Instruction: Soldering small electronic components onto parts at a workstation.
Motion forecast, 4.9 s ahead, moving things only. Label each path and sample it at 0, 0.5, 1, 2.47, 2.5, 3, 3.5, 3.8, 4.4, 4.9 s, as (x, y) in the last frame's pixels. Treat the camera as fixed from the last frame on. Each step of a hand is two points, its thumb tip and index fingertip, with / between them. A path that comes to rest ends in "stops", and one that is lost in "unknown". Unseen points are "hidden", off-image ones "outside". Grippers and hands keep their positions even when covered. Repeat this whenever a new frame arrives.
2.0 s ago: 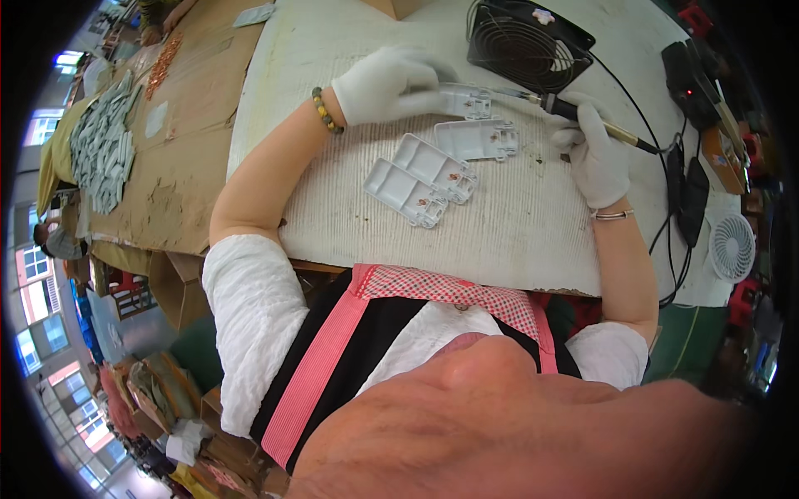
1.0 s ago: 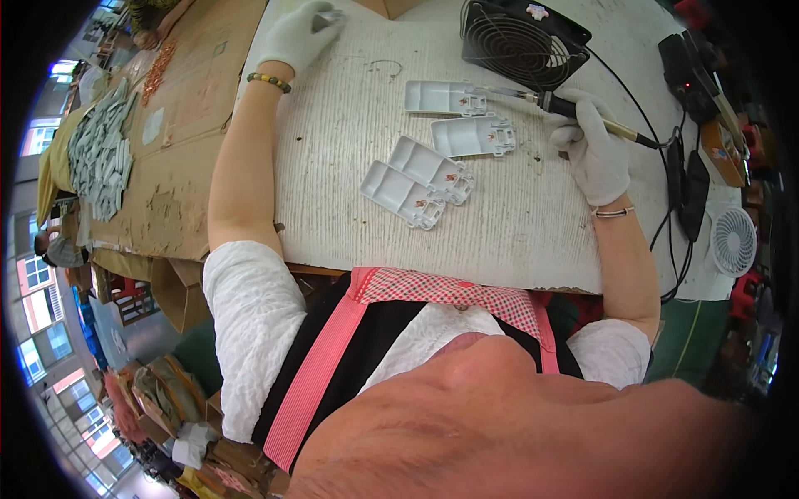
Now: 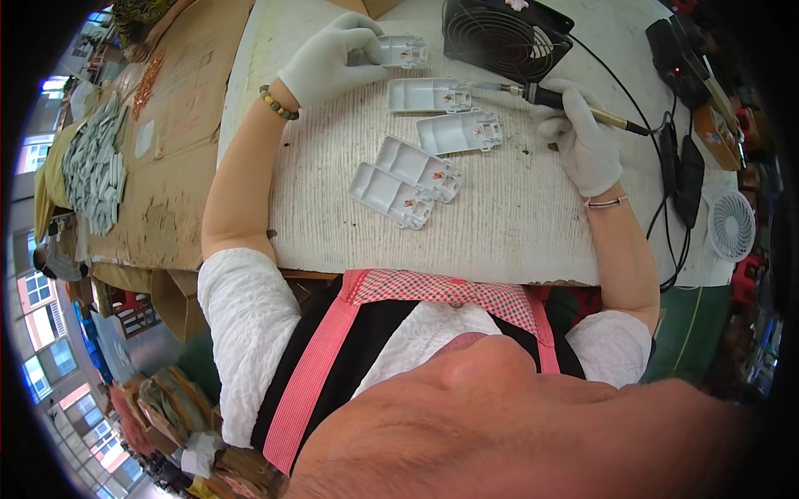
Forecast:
soldering iron: (551, 97) (547, 101) (539, 103) (549, 97) (551, 97) (550, 98) (547, 96) (548, 96) (538, 99) (533, 99)
white plastic housing: (395, 52) (433, 87) (433, 88) (433, 111) stops
white plastic housing: hidden hidden hidden (233, 33) (233, 33) (239, 34) (383, 61) (397, 61) (438, 83) (440, 84)
left hand: (382, 71)/(370, 60) (420, 107)/(406, 89) (416, 109)/(401, 94) (407, 100)/(399, 86) (404, 94)/(398, 80) (261, 36)/(254, 32) (377, 76)/(386, 35) (384, 79)/(385, 64) (415, 98)/(412, 88) (415, 100)/(410, 90)
right hand: (568, 95)/(547, 87) (565, 98)/(543, 89) (556, 100)/(533, 90) (569, 96)/(545, 86) (572, 96)/(547, 86) (569, 95)/(546, 85) (568, 95)/(545, 84) (568, 95)/(545, 84) (555, 97)/(533, 87) (549, 99)/(527, 88)

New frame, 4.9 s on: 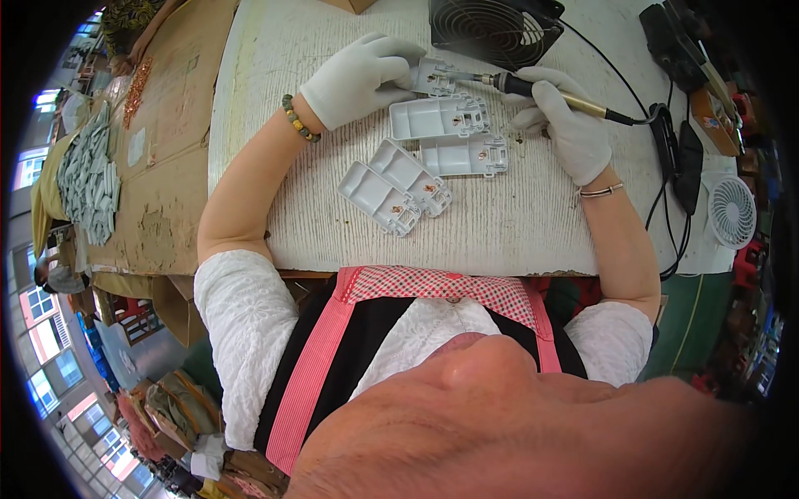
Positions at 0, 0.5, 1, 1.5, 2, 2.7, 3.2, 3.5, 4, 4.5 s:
soldering iron: (524, 87) (528, 85) (520, 92) (533, 84) (552, 78) (546, 65) (533, 59) stops
white plastic housing: (426, 76) (424, 77) (426, 77) (425, 76) (452, 122) (484, 115) (487, 142) (440, 146) (446, 157) (450, 154)
left hand: (403, 93)/(397, 83) (403, 92)/(395, 83) (403, 91)/(397, 83) (404, 90)/(395, 81) (434, 139)/(438, 105) (429, 118)/(455, 69) (435, 133)/(463, 100) (386, 141)/(437, 110) (401, 148)/(436, 116) (423, 135)/(438, 108)
right hand: (540, 86)/(518, 76) (544, 85)/(523, 74) (535, 89)/(515, 80) (551, 83)/(526, 74) (570, 75)/(543, 67) (550, 57)/(521, 53) (527, 47)/(505, 48) (533, 53)/(511, 42) (541, 55)/(524, 48) (549, 52)/(528, 46)

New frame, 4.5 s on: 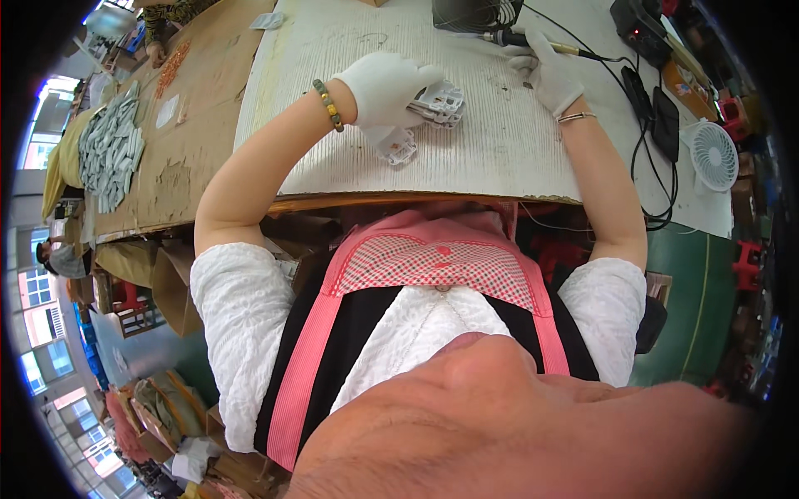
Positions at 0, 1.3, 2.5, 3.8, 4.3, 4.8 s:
soldering iron: (519, 40) (512, 25) (514, 38) hidden hidden hidden
white plastic housing: (436, 101) (358, 54) hidden hidden hidden hidden
left hand: (416, 109)/(430, 84) (368, 93)/(376, 61) (221, 200)/(215, 195) (302, 252)/(279, 253) (298, 237)/(282, 233) (287, 207)/(275, 210)
right hand: (531, 32)/(513, 31) (523, 47)/(515, 30) (521, 23)/(505, 26) (557, 25)/(542, 25) (561, 22)/(548, 22) (561, 24)/(548, 23)

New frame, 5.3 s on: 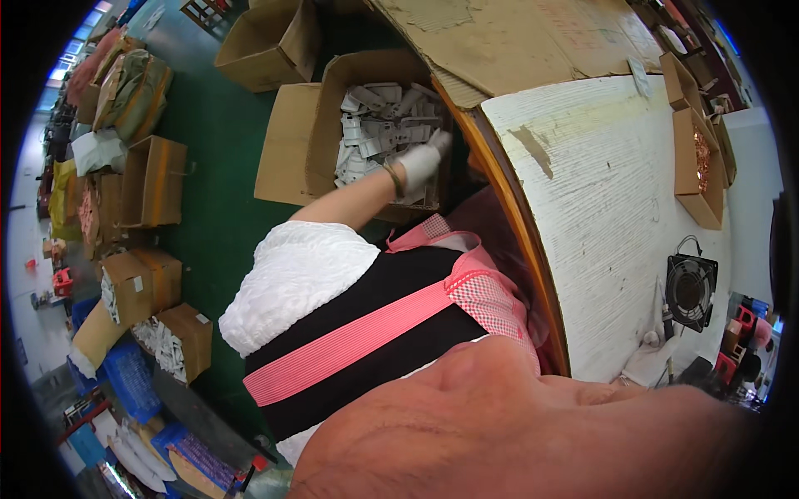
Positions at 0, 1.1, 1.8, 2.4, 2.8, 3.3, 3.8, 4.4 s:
cardboard box of white housings: (381, 135) (371, 138) (368, 139) stops
left hand: (444, 157)/(437, 131) (327, 69)/(339, 58) (325, 69)/(345, 57) (332, 72)/(337, 58) (322, 77)/(333, 62) (319, 81)/(331, 60) (322, 73)/(324, 61) (329, 96)/(304, 68)

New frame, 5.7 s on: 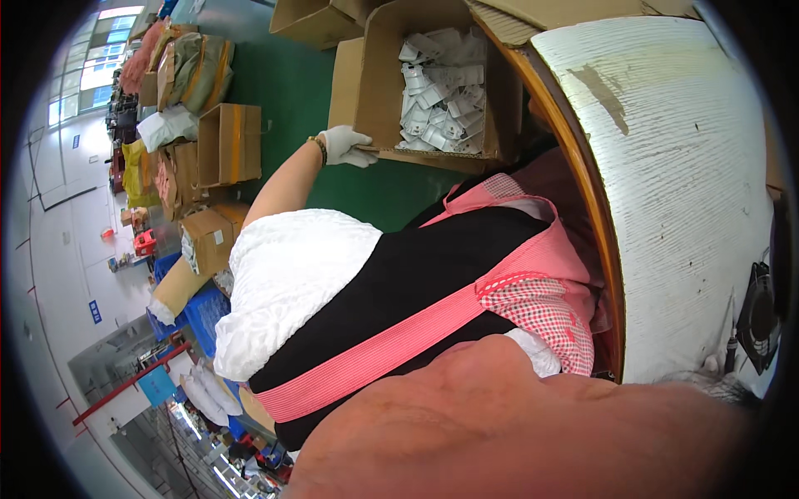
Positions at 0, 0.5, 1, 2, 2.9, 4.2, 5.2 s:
soldering iron: hidden hidden hidden (728, 353) (725, 373) (724, 370) (724, 360)
cardboard box of white housings: (433, 87) (428, 80) (437, 82) (461, 114) (461, 114) hidden hidden
white plastic housing: hidden hidden hidden hidden hidden (762, 221) (746, 306)
left hand: (367, 143)/(372, 142) (481, 151)/(466, 139) (477, 152)/(480, 144) (636, 62)/(650, 56) (750, 139)/(743, 107) (754, 186)/(760, 185) (742, 258)/(744, 252)
right hand: (731, 377)/(730, 350) (731, 372)/(730, 346) (735, 362)/(736, 334) (732, 365)/(733, 343) (731, 383)/(733, 362) (728, 382)/(733, 361) (728, 373)/(730, 356)

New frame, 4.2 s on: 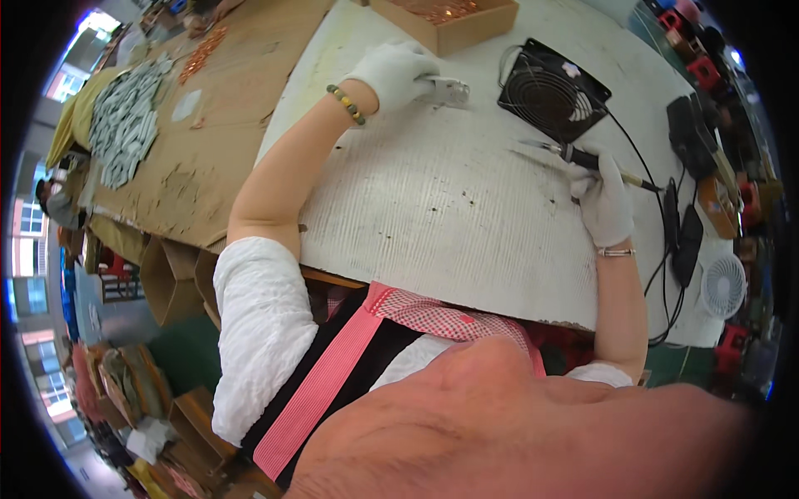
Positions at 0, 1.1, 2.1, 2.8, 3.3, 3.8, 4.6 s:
soldering iron: (587, 161) (570, 164) (565, 165) (584, 159) (582, 160) (576, 160) (572, 160)
white plastic housing: (442, 91) (492, 143) (493, 142) (492, 162) stops
white plastic housing: hidden (430, 66) (430, 66) (430, 66) (447, 104) (494, 137) (491, 138)
left hand: (427, 83)/(432, 71) (475, 124)/(474, 118) (475, 124)/(474, 119) (451, 94)/(452, 88) (429, 77)/(432, 70) (465, 119)/(469, 111) (470, 121)/(471, 113)
right hand: (602, 156)/(583, 147) (584, 160)/(570, 154) (582, 161)/(565, 156) (600, 155)/(581, 149) (600, 156)/(581, 148) (594, 156)/(575, 150) (587, 156)/(570, 150)

